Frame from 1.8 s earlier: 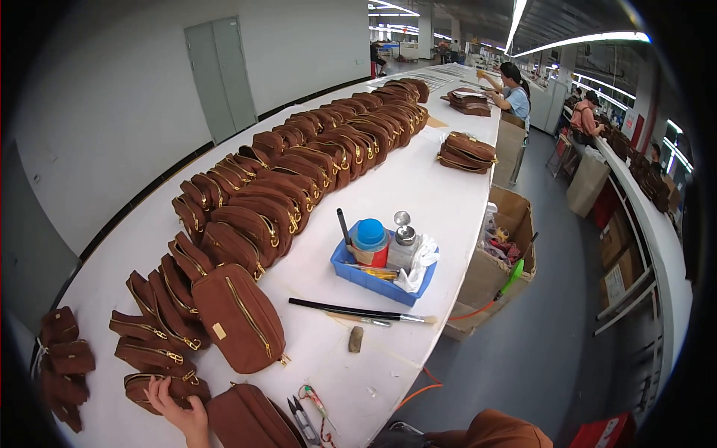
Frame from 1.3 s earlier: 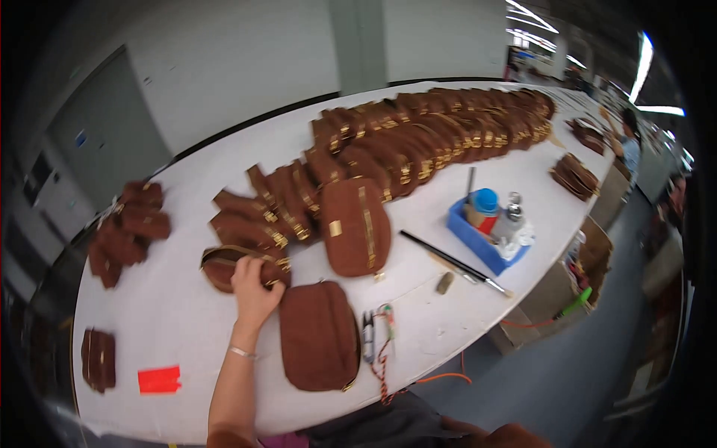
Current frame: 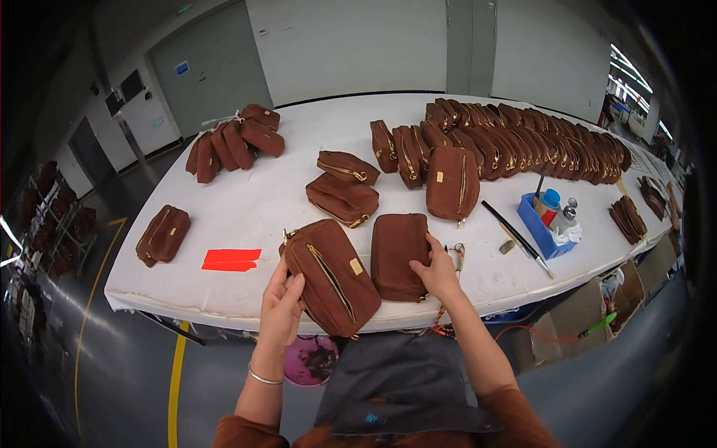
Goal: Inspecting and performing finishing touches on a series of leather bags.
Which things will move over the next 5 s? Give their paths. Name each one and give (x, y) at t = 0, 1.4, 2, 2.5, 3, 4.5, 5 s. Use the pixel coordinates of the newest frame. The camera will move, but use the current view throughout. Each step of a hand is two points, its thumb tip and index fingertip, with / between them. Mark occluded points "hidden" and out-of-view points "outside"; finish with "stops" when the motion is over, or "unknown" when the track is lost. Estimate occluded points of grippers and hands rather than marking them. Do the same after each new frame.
brown leather bag with gold zippers: (332, 278) (379, 275) (380, 291) (386, 284) (385, 286) (374, 273) (350, 263)
brown leather bag with gold zippers: (401, 256) (440, 143) stops
left hand: (299, 275)/(292, 248) (356, 290)/(348, 277) (358, 311)/(356, 261) (361, 314)/(348, 266) (360, 314)/(348, 270) (346, 312)/(331, 271) (349, 306)/(339, 308)
right hand: (412, 262)/(428, 236) (383, 290)/(360, 253) (394, 253)/(373, 235) (369, 295)/(362, 283) (366, 304)/(364, 297) (410, 290)/(409, 283) (502, 284)/(502, 282)

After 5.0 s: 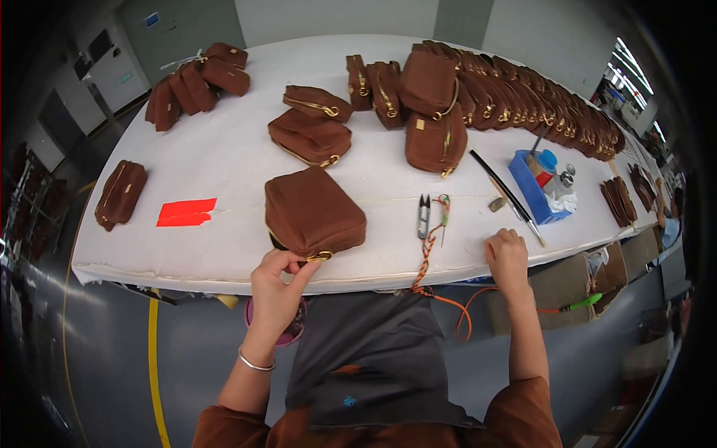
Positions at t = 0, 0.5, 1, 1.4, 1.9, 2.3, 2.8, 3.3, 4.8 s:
brown leather bag with gold zippers: (315, 213) (313, 219) (317, 231) (326, 234) (325, 230) (329, 232) (324, 234) (313, 225) (315, 224)
black thread snips: (423, 216) (423, 216) (423, 216) (423, 216) (423, 216) (423, 216) (420, 203) (410, 192) (367, 279)
left hand: (315, 265)/(302, 267) (297, 246)/(302, 246) (293, 246)/(301, 216) (304, 252)/(307, 220) (338, 260)/(330, 242) (339, 270)/(326, 247) (334, 268)/(317, 245) (314, 260)/(305, 238) (330, 253)/(327, 237)
right hand: (491, 246)/(492, 245) (444, 239)/(444, 226) (356, 221)/(358, 182) (368, 226)/(369, 191) (385, 259)/(392, 241) (348, 283)/(358, 274) (409, 214)/(413, 208) (416, 195)/(418, 176) (354, 280)/(349, 261)

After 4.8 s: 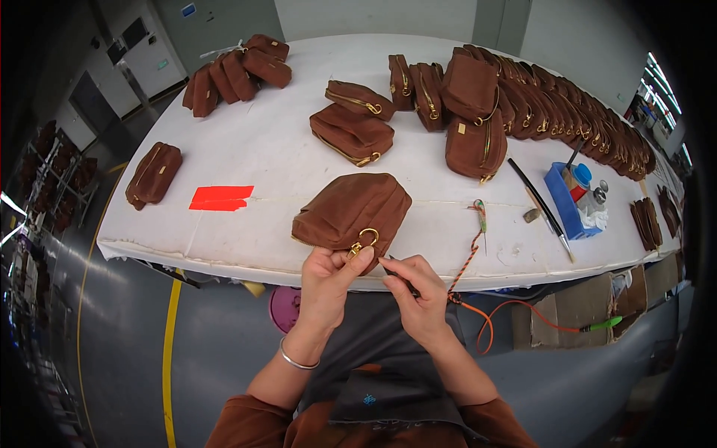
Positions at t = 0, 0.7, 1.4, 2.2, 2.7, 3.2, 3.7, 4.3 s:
brown leather bag with gold zippers: (353, 218) (353, 222) (352, 222) (358, 226) (361, 229) (361, 229) (367, 237) (366, 238)
black thread snips: (401, 278) (401, 288) (411, 299) (392, 292) (394, 294) (396, 299) (412, 322) (415, 297)
left hand: (366, 249)/(364, 232) (366, 253)/(359, 233) (362, 250)/(352, 227) (369, 259)/(358, 235) (375, 265)/(361, 242) (373, 266)/(360, 241) (381, 284)/(368, 256) (378, 295)/(371, 266)
right hand: (387, 278)/(384, 258) (387, 289)/(386, 270) (396, 300)/(400, 279) (384, 293)/(392, 276) (389, 293)/(394, 278) (384, 300)/(393, 287) (379, 316)/(390, 306) (388, 290)/(400, 283)

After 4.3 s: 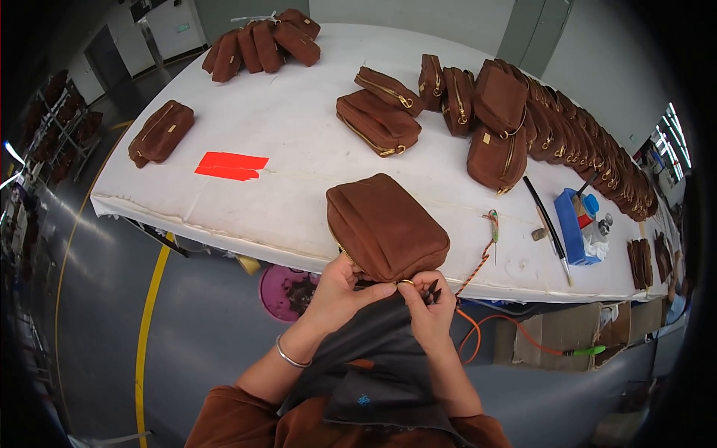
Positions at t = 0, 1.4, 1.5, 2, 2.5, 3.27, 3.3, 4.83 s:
brown leather bag with gold zippers: (387, 228) (385, 213) (373, 194) (385, 211) (387, 230) (405, 286) (410, 285) (414, 275)
black thread snips: (431, 295) (464, 242) (456, 249) (412, 237) (369, 225) hidden hidden hidden
left hand: (393, 288)/(389, 257) (405, 269)/(397, 239) (390, 239)/(384, 225) (370, 215)/(372, 188) (348, 217)/(327, 194) (384, 256)/(384, 244) (395, 259)/(395, 247) (400, 276)/(411, 263)
right hand: (400, 285)/(413, 279) (464, 221)/(437, 228) (478, 222)/(442, 205) (395, 252)/(419, 206) (368, 246)/(384, 206) (411, 228)/(414, 216) (422, 225)/(423, 214) (422, 280)/(422, 279)

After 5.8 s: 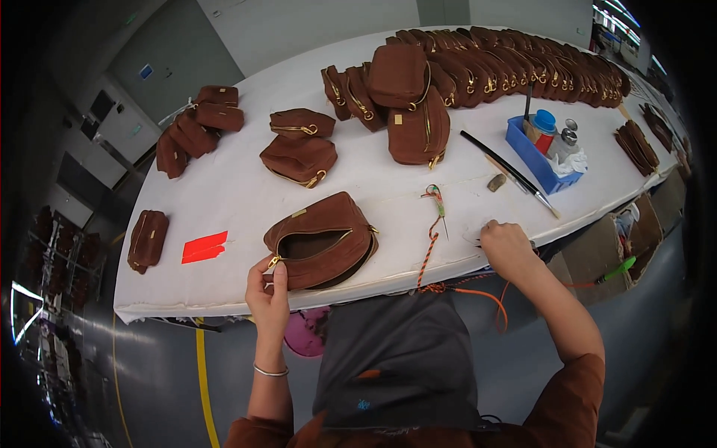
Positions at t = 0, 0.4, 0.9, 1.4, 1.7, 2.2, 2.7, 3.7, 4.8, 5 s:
brown leather bag with gold zippers: (320, 241) (318, 243) (316, 244) (317, 243) (305, 246) (305, 246) (312, 242) (315, 242) (306, 259) (309, 259)
black thread snips: (482, 243) (486, 204) (473, 195) (476, 223) (457, 239) (398, 265) hidden hidden (368, 296) (363, 296)
left hand: (282, 266)/(277, 259) (279, 271)/(274, 265) (274, 268)/(257, 262) (353, 261)/(345, 259) (322, 277)/(313, 274) (265, 332)/(261, 331) (346, 276)/(340, 265) (325, 314)/(325, 312) (304, 290)/(308, 273) (309, 295)/(311, 275)
right hand: (493, 241)/(493, 238) (484, 212)/(484, 200) (474, 198)/(472, 182) (466, 226)/(471, 206) (447, 239)/(451, 218) (379, 264)/(375, 245) (363, 257)/(366, 251) (379, 249)/(384, 240) (344, 296)/(349, 286) (340, 296)/(343, 286)

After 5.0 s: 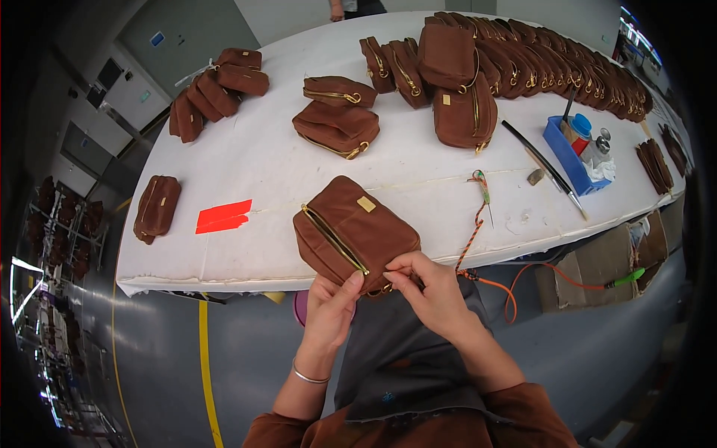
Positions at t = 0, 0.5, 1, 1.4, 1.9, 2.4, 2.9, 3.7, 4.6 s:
brown leather bag with gold zippers: (355, 235) (362, 240) (349, 233) (354, 231) (354, 224) (365, 240) (368, 241) (377, 240) (376, 245)
black thread snips: (416, 279) (445, 246) (457, 241) (393, 317) (452, 246) (430, 245) (432, 243) (436, 262) (439, 260)
left hand: (357, 275)/(357, 253) (384, 293)/(364, 256) (338, 259)/(340, 288) (322, 244)/(361, 264) (305, 228)/(348, 229) (299, 211)/(340, 207) (336, 250)/(348, 218) (317, 225)/(308, 213) (283, 228)/(290, 220)
right hand: (391, 277)/(395, 267) (420, 242)/(422, 243) (432, 228)/(428, 231) (365, 310)/(351, 308) (409, 241)/(418, 204) (396, 260)/(398, 213) (399, 252)/(402, 218) (400, 257)/(407, 234) (402, 258)/(412, 233)

